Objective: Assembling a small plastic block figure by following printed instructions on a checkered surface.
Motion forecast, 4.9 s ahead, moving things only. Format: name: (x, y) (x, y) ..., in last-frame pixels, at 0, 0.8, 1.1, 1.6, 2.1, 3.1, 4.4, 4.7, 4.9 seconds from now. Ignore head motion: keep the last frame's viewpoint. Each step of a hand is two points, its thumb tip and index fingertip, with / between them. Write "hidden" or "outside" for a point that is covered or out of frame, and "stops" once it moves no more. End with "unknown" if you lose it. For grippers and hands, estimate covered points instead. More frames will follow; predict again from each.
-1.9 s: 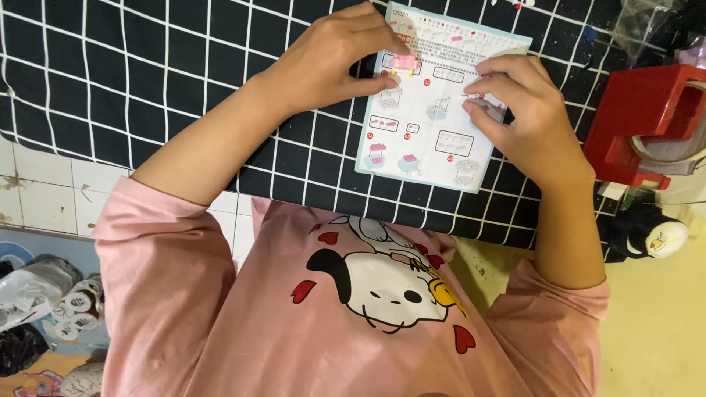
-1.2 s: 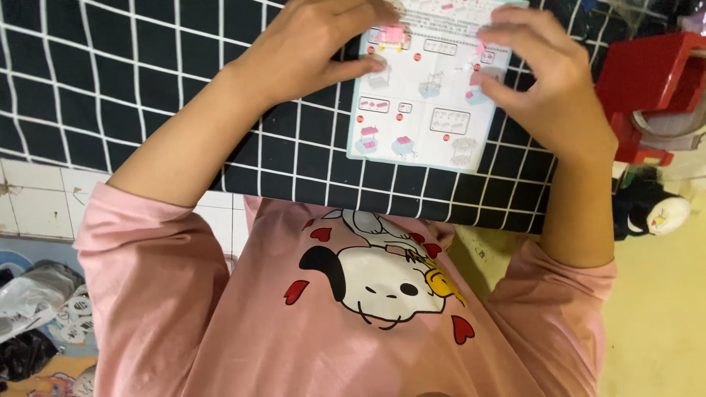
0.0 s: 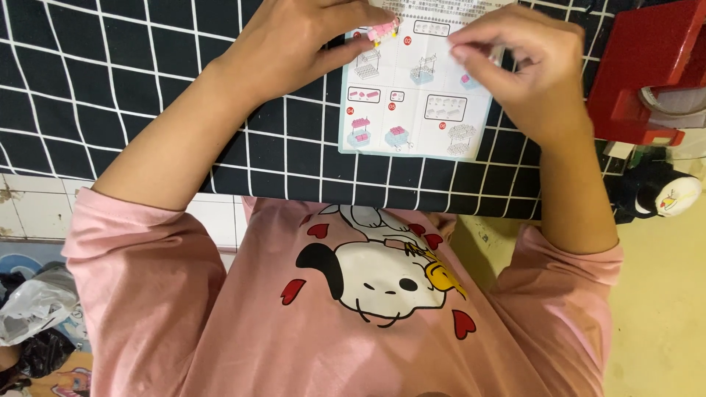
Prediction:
pink and white block cart with yellow wheels: (382, 31) (387, 41) (388, 42) (391, 40) (391, 38) (391, 38) (394, 33) (397, 41) (397, 46)
tiny pink brick: (456, 53) hidden hidden (400, 59) (399, 56) hidden hidden hidden hidden
left hand: (369, 40)/(383, 15) (385, 49)/(384, 28) (386, 46)/(389, 25) (380, 45)/(392, 23) (377, 44)/(391, 21) (383, 51)/(395, 24) unknown
right hand: (453, 43)/(452, 42) (394, 55)/(401, 40) (401, 52)/(400, 45) (406, 59)/(402, 55) (410, 52)/(406, 54) (393, 39)/(398, 41) (410, 29)/(409, 32) (409, 39)/(411, 35) (410, 40)/(412, 37)

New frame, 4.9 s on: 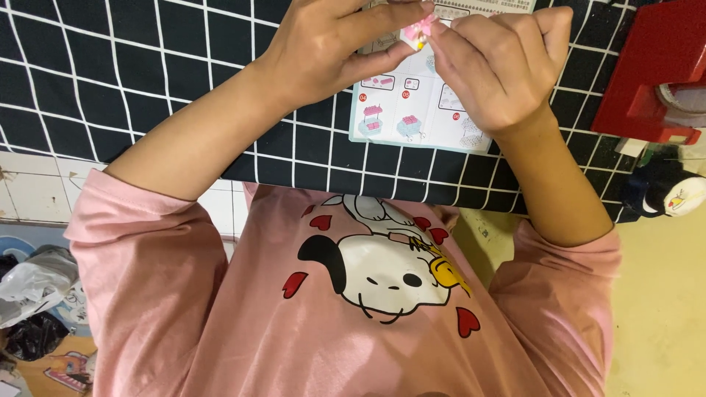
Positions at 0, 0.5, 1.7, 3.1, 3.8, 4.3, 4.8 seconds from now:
pink and white block cart with yellow wheels: (417, 33) (415, 38) (416, 43) (420, 50) (416, 59) (416, 68) (418, 71)
left hand: (414, 38)/(417, 8) (416, 46)/(420, 19) (416, 50)/(424, 21) (415, 63)/(420, 44) (418, 70)/(415, 48) (417, 81)/(419, 54) (414, 88)/(420, 61)
right hand: (432, 27)/(435, 23) (430, 38)/(433, 31) (424, 37)/(433, 37) (441, 50)/(435, 52) (433, 59)/(430, 53) (428, 66)/(437, 68) (431, 72)/(436, 75)

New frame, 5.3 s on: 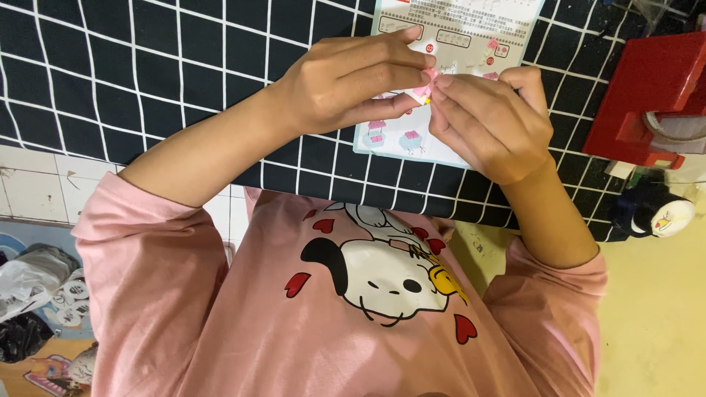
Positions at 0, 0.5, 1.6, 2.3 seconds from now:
left hand: (420, 102)/(427, 78) (425, 106)/(428, 80) (423, 78)/(447, 59) (419, 83)/(446, 73)
right hand: (436, 88)/(437, 95) (435, 88)/(440, 85) (429, 88)/(434, 74) (424, 94)/(440, 80)

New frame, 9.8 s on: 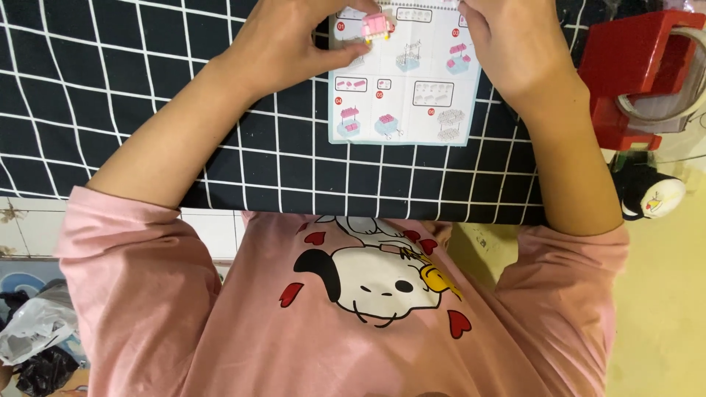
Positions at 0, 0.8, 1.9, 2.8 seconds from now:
pink and white block cart with yellow wheels: (375, 22) (382, 35) (377, 34) (376, 39)
right hand: (471, 3)/(475, 14) (464, 4)/(454, 1) (407, 36)/(391, 20) (384, 44)/(386, 28)

